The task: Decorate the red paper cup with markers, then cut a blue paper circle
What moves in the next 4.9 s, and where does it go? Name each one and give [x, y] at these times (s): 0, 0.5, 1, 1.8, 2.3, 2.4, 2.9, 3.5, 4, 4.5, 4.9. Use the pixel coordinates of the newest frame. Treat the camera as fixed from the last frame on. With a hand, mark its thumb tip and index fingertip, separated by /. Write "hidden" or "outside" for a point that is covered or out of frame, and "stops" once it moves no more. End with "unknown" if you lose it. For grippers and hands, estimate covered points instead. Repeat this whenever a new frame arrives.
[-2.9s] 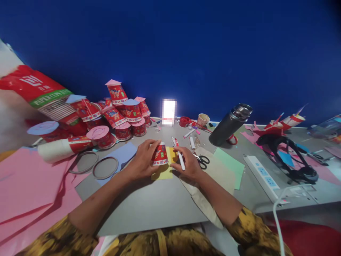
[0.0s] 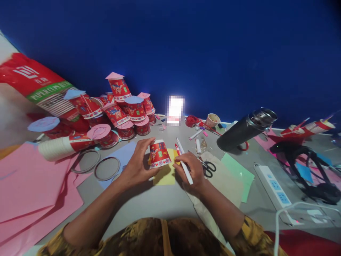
red paper cup: [159, 154] [169, 148] [177, 141] [163, 147] [166, 149] [166, 149] [166, 149] [167, 150] [167, 150] [165, 151] [160, 144]
white marker with red tip: [184, 166] [192, 158] [200, 158] [205, 159] [196, 166] [196, 167] [197, 167] [198, 167] [198, 166] [193, 171] [193, 156]
left hand: [158, 163]/[156, 139] [165, 169]/[156, 136] [182, 154]/[164, 128] [160, 155]/[160, 133] [163, 159]/[163, 136] [163, 160]/[163, 136] [163, 159]/[163, 137] [163, 160]/[164, 137] [163, 160]/[164, 137] [163, 160]/[162, 136] [161, 153]/[154, 133]
right hand: [175, 164]/[174, 161] [181, 154]/[184, 150] [184, 154]/[186, 148] [190, 153]/[186, 153] [181, 165]/[180, 164] [181, 166]/[180, 164] [182, 164]/[181, 165] [182, 163]/[182, 165] [183, 162]/[182, 166] [178, 168]/[178, 169] [186, 155]/[183, 149]

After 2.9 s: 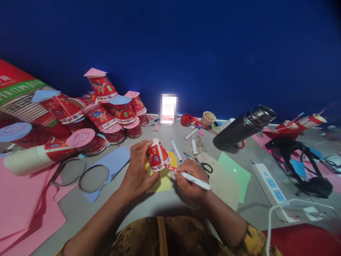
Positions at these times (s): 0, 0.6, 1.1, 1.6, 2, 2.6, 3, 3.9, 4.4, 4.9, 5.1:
red paper cup: [158, 155] [159, 155] [159, 156] [157, 156] [152, 149] [151, 149] [151, 149] [155, 150] [162, 153] [165, 154] [162, 156]
white marker with red tip: [192, 178] [193, 177] [192, 176] [188, 182] [187, 162] [199, 126] [197, 122] [201, 127] stops
left hand: [156, 165]/[154, 142] [156, 166]/[155, 142] [156, 166]/[155, 142] [156, 165]/[153, 141] [154, 157]/[144, 137] [153, 156]/[143, 138] [153, 156]/[144, 139] [155, 158]/[145, 139] [161, 167]/[152, 143] [163, 168]/[152, 140] [162, 168]/[156, 143]
right hand: [176, 172]/[175, 174] [176, 170]/[175, 173] [177, 169]/[176, 174] [172, 176]/[171, 178] [181, 159]/[178, 153] [203, 141]/[195, 126] [198, 132]/[193, 123] [183, 149]/[181, 150] [175, 160]/[176, 164] [175, 159]/[179, 165] [173, 160]/[177, 167]

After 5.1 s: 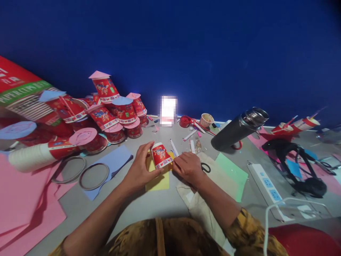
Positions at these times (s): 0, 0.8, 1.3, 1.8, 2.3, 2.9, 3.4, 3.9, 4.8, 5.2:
red paper cup: [161, 156] [153, 147] [154, 145] [157, 149] [149, 138] [155, 137] stops
thin tape ring: [94, 176] [94, 176] [94, 176] [94, 176] [94, 176] [94, 176] [94, 176] [102, 173] [120, 185] [114, 187]
blue paper scrap: [109, 165] [109, 165] [109, 165] [109, 165] [109, 165] [109, 165] [109, 165] [113, 160] [135, 182] [133, 183]
left hand: [161, 167]/[156, 142] [143, 147]/[155, 147] [143, 146]/[155, 149] [154, 160]/[148, 141] [148, 146]/[149, 131] [141, 161]/[141, 150] [93, 185]/[77, 165] [116, 172]/[118, 173] [121, 198]/[121, 193] [117, 197]/[116, 200]
right hand: [172, 160]/[176, 166] [174, 156]/[174, 159] [174, 158]/[172, 159] [175, 155]/[173, 157] [173, 158]/[173, 161] [184, 149]/[182, 152] [183, 151]/[182, 154] [181, 152]/[180, 156] [154, 184]/[150, 179] [147, 191]/[146, 181]

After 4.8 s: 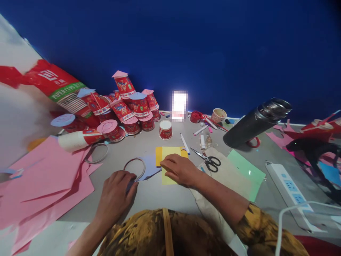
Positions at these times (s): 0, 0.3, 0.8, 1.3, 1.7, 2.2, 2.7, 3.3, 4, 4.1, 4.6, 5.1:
thin tape ring: [134, 169] [129, 170] [98, 159] [97, 158] [129, 150] [164, 159] [168, 157] stops
blue paper scrap: [147, 167] [145, 167] [131, 173] [147, 166] [158, 163] [166, 163] [169, 159] [171, 163] [170, 167] stops
pale yellow paper sheet: [170, 160] [170, 160] [161, 156] [161, 151] stops
left hand: [135, 180]/[135, 177] [132, 179]/[131, 182] [101, 174]/[99, 171] [100, 172]/[99, 169] [132, 165]/[134, 165] [164, 168]/[164, 172] [163, 167]/[165, 160] [167, 168]/[163, 155] stops
right hand: [164, 173]/[160, 168] [158, 178]/[156, 170] [146, 180]/[145, 179] [157, 156]/[157, 158] [170, 163]/[169, 165] [175, 166]/[172, 165] [177, 161]/[178, 164] [174, 184]/[178, 179] [177, 181]/[178, 180] stops

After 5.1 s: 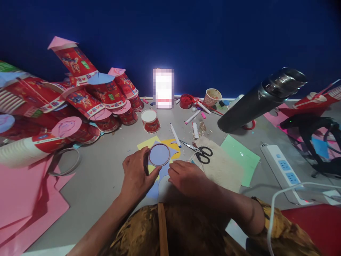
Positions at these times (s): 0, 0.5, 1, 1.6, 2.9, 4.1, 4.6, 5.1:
white marker with pink cap: [192, 117] [192, 117] [192, 117] [192, 117] [186, 116] [163, 154] [168, 153] [167, 152]
left hand: [157, 165]/[150, 150] [157, 165]/[154, 161] [156, 166]/[153, 158] [156, 174]/[161, 167] [154, 172]/[160, 167] stops
right hand: [172, 178]/[172, 179] [172, 177]/[172, 178] [169, 179]/[172, 177] [171, 171]/[176, 169] [188, 117]/[185, 117] [158, 157]/[156, 155] [164, 153]/[163, 152] [163, 149]/[164, 154]

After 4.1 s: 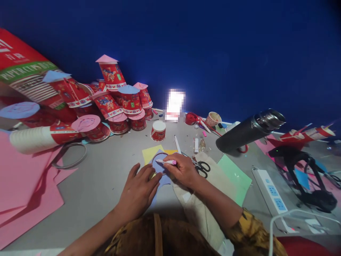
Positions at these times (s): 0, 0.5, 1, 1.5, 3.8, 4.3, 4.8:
white marker with pink cap: [167, 162] [170, 163] [170, 161] [166, 159] [213, 113] [214, 111] [225, 106]
left hand: [156, 180]/[162, 175] [155, 178]/[162, 175] [155, 180]/[161, 174] [155, 179]/[157, 180] unknown
right hand: [163, 164]/[161, 162] [168, 161]/[166, 160] [167, 158]/[167, 162] [164, 156]/[163, 159] [213, 113]/[213, 115] [214, 111]/[215, 113] [221, 105]/[222, 106]

